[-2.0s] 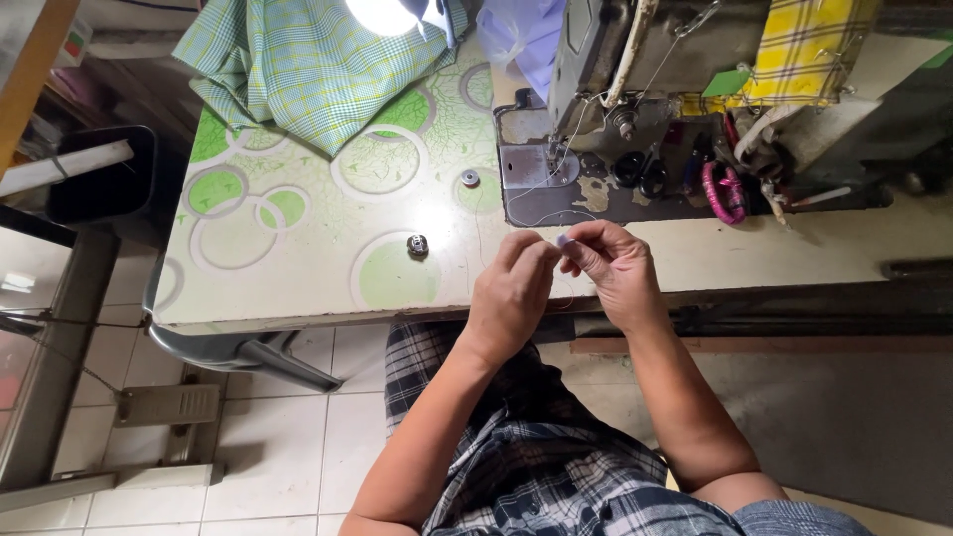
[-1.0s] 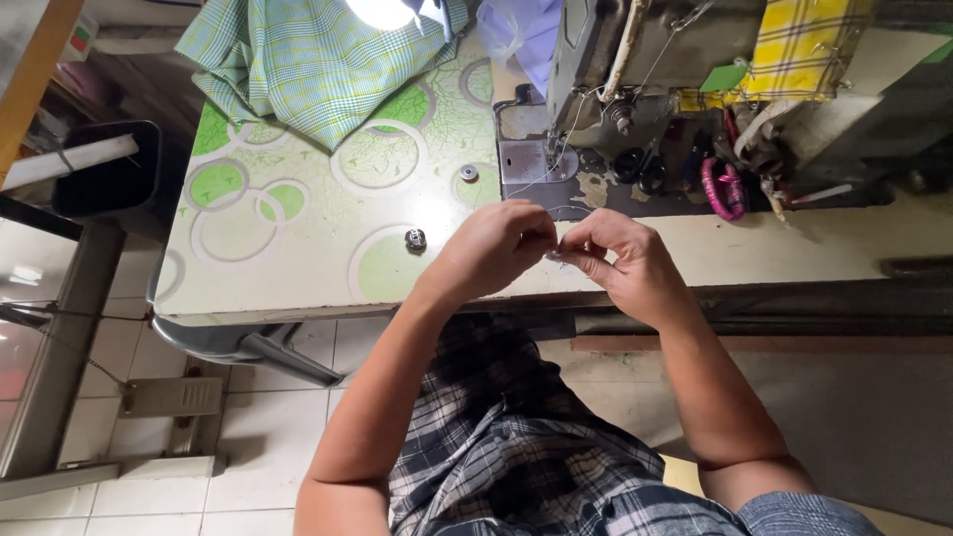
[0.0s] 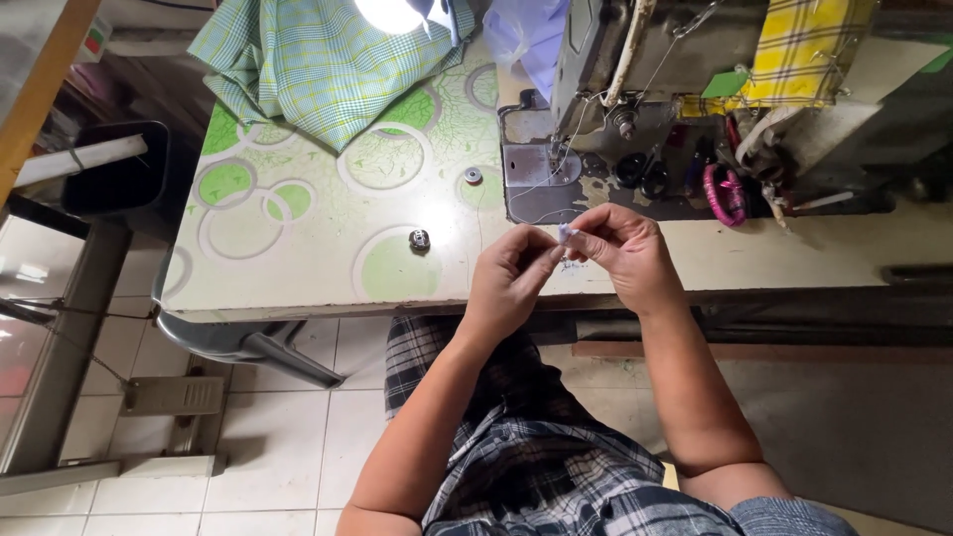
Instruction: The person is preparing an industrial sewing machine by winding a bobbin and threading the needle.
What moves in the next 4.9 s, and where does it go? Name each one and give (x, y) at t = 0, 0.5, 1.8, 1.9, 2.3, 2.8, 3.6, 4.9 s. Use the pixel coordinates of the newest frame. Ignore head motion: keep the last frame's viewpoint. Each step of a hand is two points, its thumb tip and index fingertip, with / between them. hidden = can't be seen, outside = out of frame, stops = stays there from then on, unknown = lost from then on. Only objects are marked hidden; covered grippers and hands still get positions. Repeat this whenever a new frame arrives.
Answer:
small rolled lavender fabric scrap: (563, 235) (564, 237) (561, 251) (559, 256) (563, 237) (565, 253) (569, 252) (559, 241)
left hand: (561, 249)/(561, 249) (564, 250)/(562, 249) (558, 264)/(558, 260) (553, 250)/(556, 248) (556, 266)/(552, 270) (554, 245)/(553, 251) (556, 264)/(555, 268) (546, 218)/(549, 222)
right hand: (565, 235)/(567, 233) (563, 239)/(565, 232) (564, 250)/(566, 240) (563, 257)/(564, 246) (565, 239)/(571, 229) (559, 257)/(563, 248) (570, 246)/(576, 240) (556, 245)/(560, 237)

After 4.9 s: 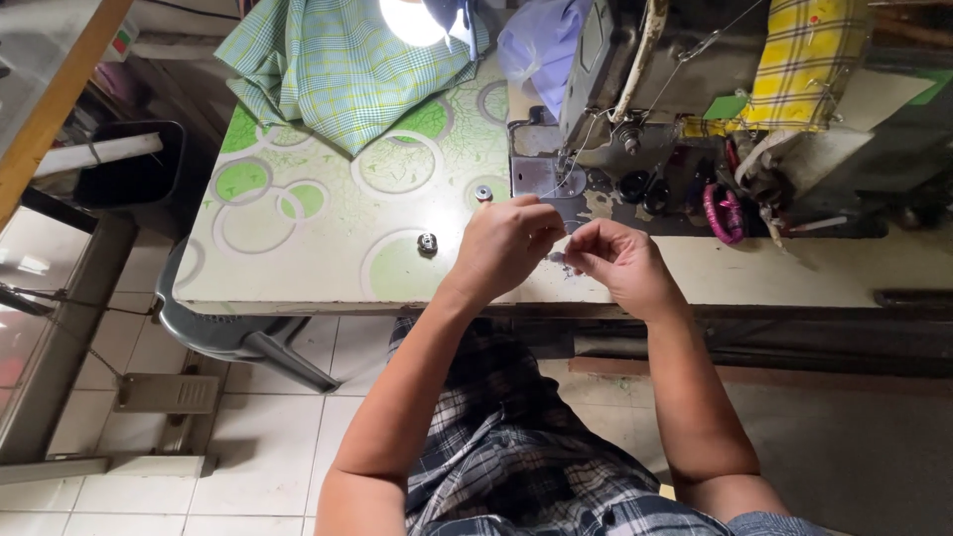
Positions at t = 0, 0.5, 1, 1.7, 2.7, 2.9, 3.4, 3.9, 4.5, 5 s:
small rolled lavender fabric scrap: (564, 253) (600, 236) (652, 249) (856, 256) (642, 293) (610, 313) (605, 320) (582, 319) (550, 294) (578, 361)
left hand: (553, 230)/(555, 234) (558, 259)/(554, 254) (494, 211)/(496, 212) outside (636, 307)/(641, 270) (608, 317)/(615, 297) (591, 326)/(597, 316) (562, 328)/(562, 328) (546, 305)/(546, 301) (566, 365)/(561, 358)
right hand: (561, 256)/(565, 249) (598, 230)/(595, 227) (655, 246)/(651, 244) (833, 252)/(856, 247) (649, 286)/(646, 286) (616, 310)/(613, 303) (595, 320)/(606, 294) (589, 297)/(599, 303) (560, 328)/(567, 344) (565, 311)/(561, 333)

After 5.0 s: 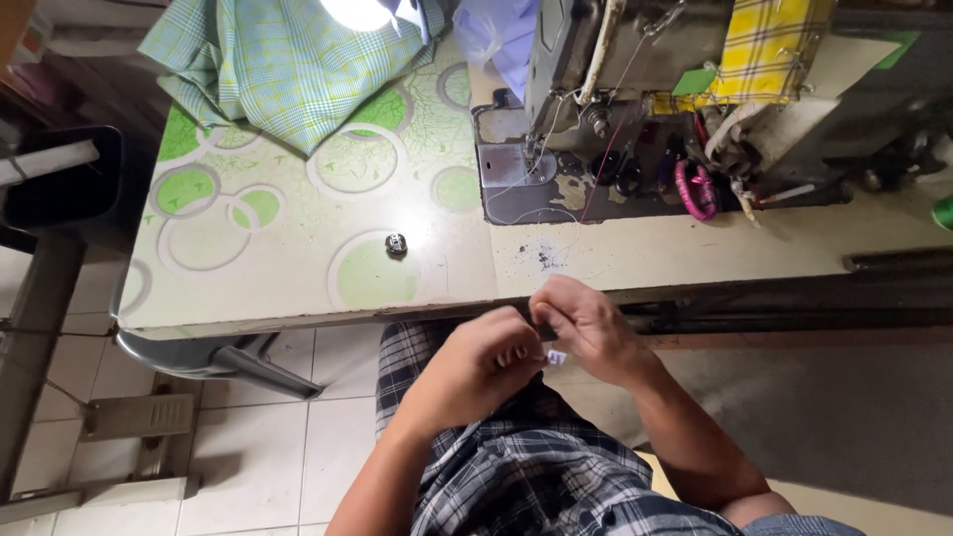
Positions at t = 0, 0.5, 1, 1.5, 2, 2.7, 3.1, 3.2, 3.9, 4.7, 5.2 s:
small rolled lavender fabric scrap: (554, 357) (512, 301) (551, 368) (506, 304) (538, 385) (541, 381) (510, 302) (508, 302) (497, 305) (514, 292) (553, 347)
left hand: (542, 362)/(536, 355) (509, 311)/(505, 309) (538, 375)/(531, 374) (500, 313)/(492, 319) (528, 384)/(513, 385) (524, 375)/(514, 391) (503, 323)/(492, 332) (502, 314)/(491, 321) (494, 308)/(475, 320) (512, 299)/(498, 302) (524, 364)/(528, 357)
right hand: (537, 305)/(535, 327) (525, 343)/(522, 361) (534, 323)/(540, 342) (527, 351)/(537, 368) (534, 327)/(539, 343) (543, 334)/(553, 349) (539, 342)/(547, 355) (532, 348)/(542, 361) (538, 339)/(536, 351) (551, 333)/(549, 348) (544, 341)/(525, 332)

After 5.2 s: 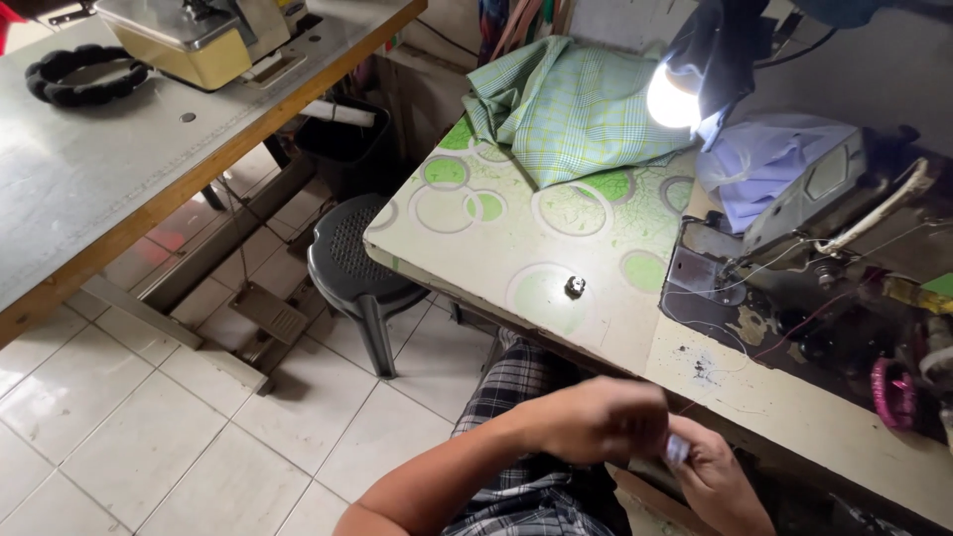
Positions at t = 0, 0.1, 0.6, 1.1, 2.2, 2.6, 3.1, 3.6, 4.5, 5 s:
small rolled lavender fabric scrap: (676, 448) (645, 473) (659, 390) (659, 393) (650, 432) (629, 412) (612, 391) (618, 453) (619, 469) (597, 443)
left hand: (637, 448)/(647, 442) (629, 471)/(623, 463) (637, 393)/(652, 385) (645, 395)/(648, 387) (629, 428)/(642, 421) (612, 414)/(619, 415) (595, 397)/(603, 395) (599, 450)/(609, 445) (593, 459)/(607, 459) (579, 438)/(587, 443)
right hand: (654, 444)/(635, 427) (664, 428)/(657, 440) (641, 429)/(644, 443) (646, 419)/(648, 444) (654, 398)/(641, 416) (639, 412)/(627, 437) (612, 426)/(600, 446) (604, 438)/(603, 456) (611, 439)/(602, 457) (605, 445)/(601, 464)

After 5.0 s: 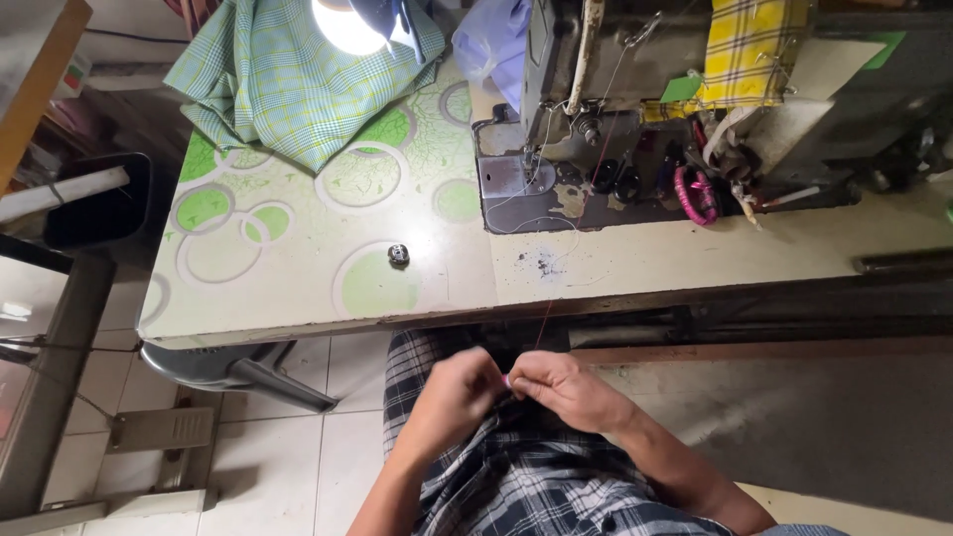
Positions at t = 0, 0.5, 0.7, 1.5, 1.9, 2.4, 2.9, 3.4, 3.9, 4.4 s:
small rolled lavender fabric scrap: (508, 381) (509, 353) (521, 408) (520, 407) (525, 360) (513, 360) (522, 381) (509, 352) (485, 319) (456, 277)
left hand: (491, 386)/(499, 387) (493, 364)/(497, 357) (516, 411)/(506, 413) (499, 411)/(514, 406) (516, 365)/(498, 351) (497, 365)/(488, 350) (501, 383)/(496, 367) (499, 357)/(484, 342) (480, 324)/(466, 320) (440, 289)/(428, 296)
right hand: (513, 381)/(519, 397) (510, 388)/(512, 403) (517, 375)/(525, 391) (511, 376)/(518, 391) (537, 362)/(530, 338) (519, 343)/(521, 356) (518, 343)/(516, 356) (501, 307)/(488, 315) (487, 304)/(480, 309) (469, 325)/(462, 339)

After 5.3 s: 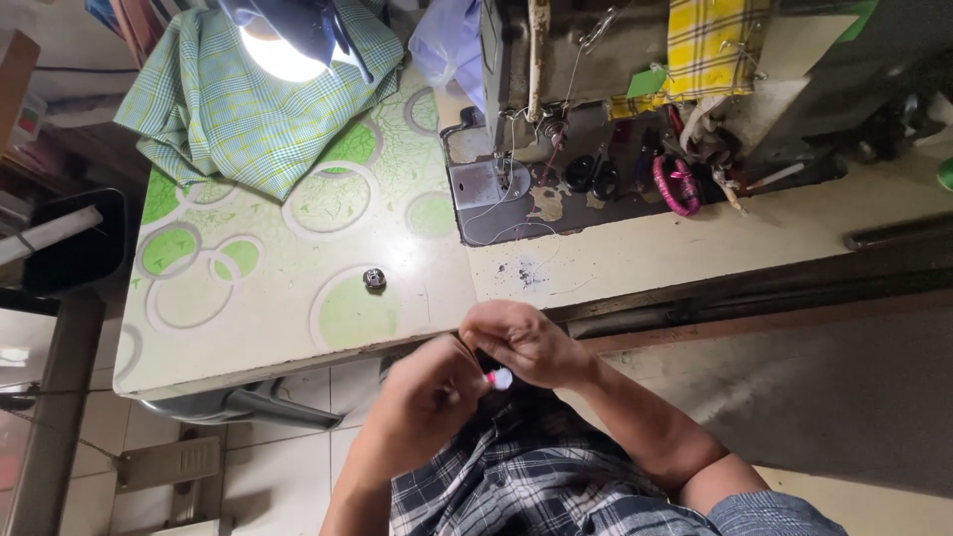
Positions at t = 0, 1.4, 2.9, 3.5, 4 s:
small rolled lavender fabric scrap: (497, 380) (499, 404) (488, 379) (499, 401) (479, 313)
left hand: (470, 385)/(472, 393) (495, 407)/(469, 411) (471, 390)/(439, 400) (481, 407)/(444, 422) (465, 317)/(448, 321)
right hand: (469, 337)/(476, 358) (485, 341)/(488, 350) (475, 381)/(479, 380) (487, 361)/(492, 374) (515, 318)/(523, 275)

